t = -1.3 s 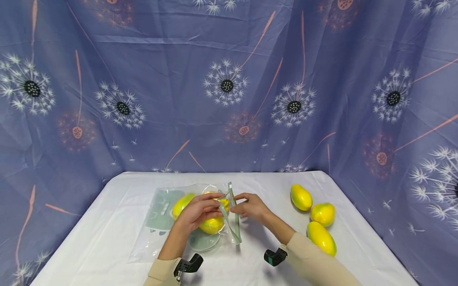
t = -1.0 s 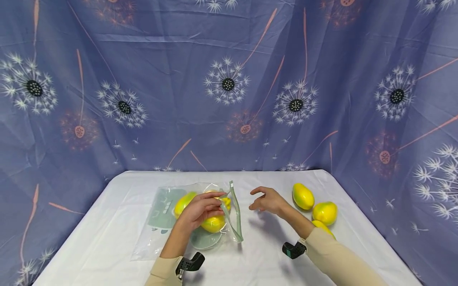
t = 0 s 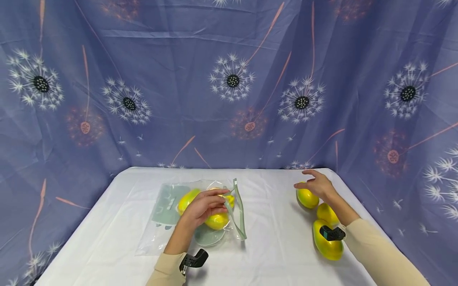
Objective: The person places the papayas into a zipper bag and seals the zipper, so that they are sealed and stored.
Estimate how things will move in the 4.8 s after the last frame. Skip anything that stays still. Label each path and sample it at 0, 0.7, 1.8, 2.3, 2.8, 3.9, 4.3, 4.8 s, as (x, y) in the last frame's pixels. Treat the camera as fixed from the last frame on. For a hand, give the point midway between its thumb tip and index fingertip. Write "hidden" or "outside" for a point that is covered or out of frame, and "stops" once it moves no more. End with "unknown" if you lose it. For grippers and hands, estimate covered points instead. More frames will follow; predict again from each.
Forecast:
yellow-green papaya: (307, 196) (307, 196) (307, 196) (308, 196) (304, 191) (271, 201) (262, 207) (254, 214)
right hand: (300, 180) (310, 186) (309, 191) (310, 191) (306, 188) (272, 200) (263, 207) (255, 212)

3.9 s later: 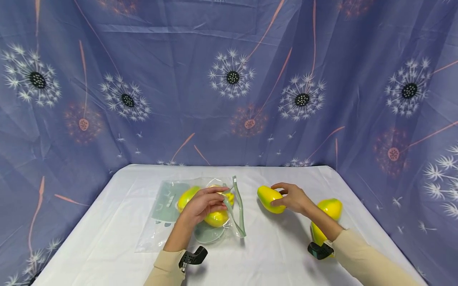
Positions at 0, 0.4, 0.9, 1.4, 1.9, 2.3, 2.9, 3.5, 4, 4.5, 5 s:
yellow-green papaya: (215, 215) (215, 215) (215, 215) (215, 215) (215, 215) (215, 215) (213, 217) (211, 217) (209, 215) (208, 216) (205, 214)
yellow-green papaya: (271, 199) (262, 205) (253, 212) (249, 214) (248, 216) (247, 216) (244, 217) (240, 216) (237, 214) stops
right hand: (272, 198) (262, 205) (254, 210) (249, 214) (249, 216) (248, 216) (247, 217) (244, 215) (242, 214) stops

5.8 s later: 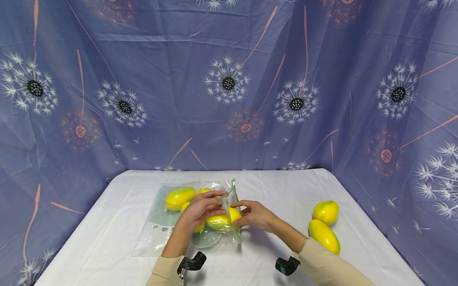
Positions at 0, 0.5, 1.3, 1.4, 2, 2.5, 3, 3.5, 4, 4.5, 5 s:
yellow-green papaya: (224, 219) (219, 226) (214, 229) stops
right hand: (232, 218) (231, 222) (231, 227) (231, 227) (240, 218) (267, 203) (292, 200) (315, 210) (323, 224) (324, 230) (324, 234)

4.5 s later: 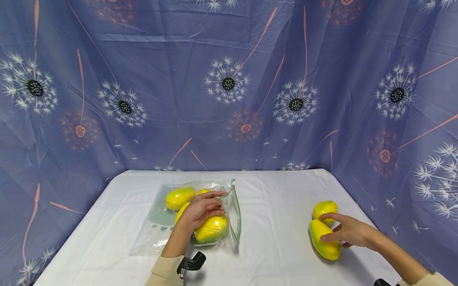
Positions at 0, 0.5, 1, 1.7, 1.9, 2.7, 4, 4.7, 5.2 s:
yellow-green papaya: (325, 240) (323, 240) (321, 239) (298, 222) (287, 218) (254, 209) (238, 212) (235, 214) (234, 214)
right hand: (324, 230) (323, 234) (322, 234) (298, 220) (287, 216) (255, 210) (238, 213) (241, 216) (241, 216)

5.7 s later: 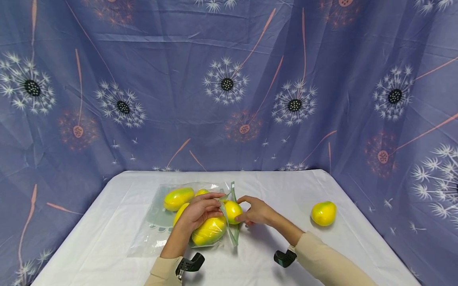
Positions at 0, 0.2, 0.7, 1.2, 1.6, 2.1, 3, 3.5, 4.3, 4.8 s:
yellow-green papaya: (203, 198) (203, 197) (199, 198) (195, 198) stops
yellow-green papaya: (228, 211) (227, 211) (224, 210) (220, 208) stops
right hand: (235, 214) (234, 213) (232, 212) (229, 211) (227, 208) (242, 204) (298, 195) (321, 196) (330, 206) (325, 208)

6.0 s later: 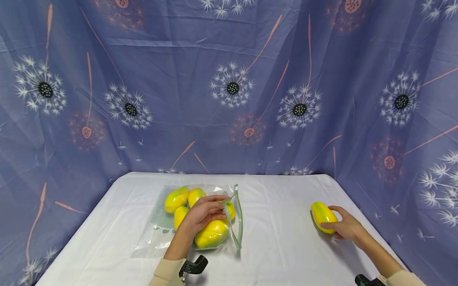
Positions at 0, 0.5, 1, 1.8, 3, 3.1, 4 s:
yellow-green papaya: (325, 218) (320, 214) (304, 207) (280, 202) (256, 214) (256, 216) (246, 222)
right hand: (328, 217) (326, 214) (310, 209) (286, 204) (262, 213) (261, 214) (252, 220)

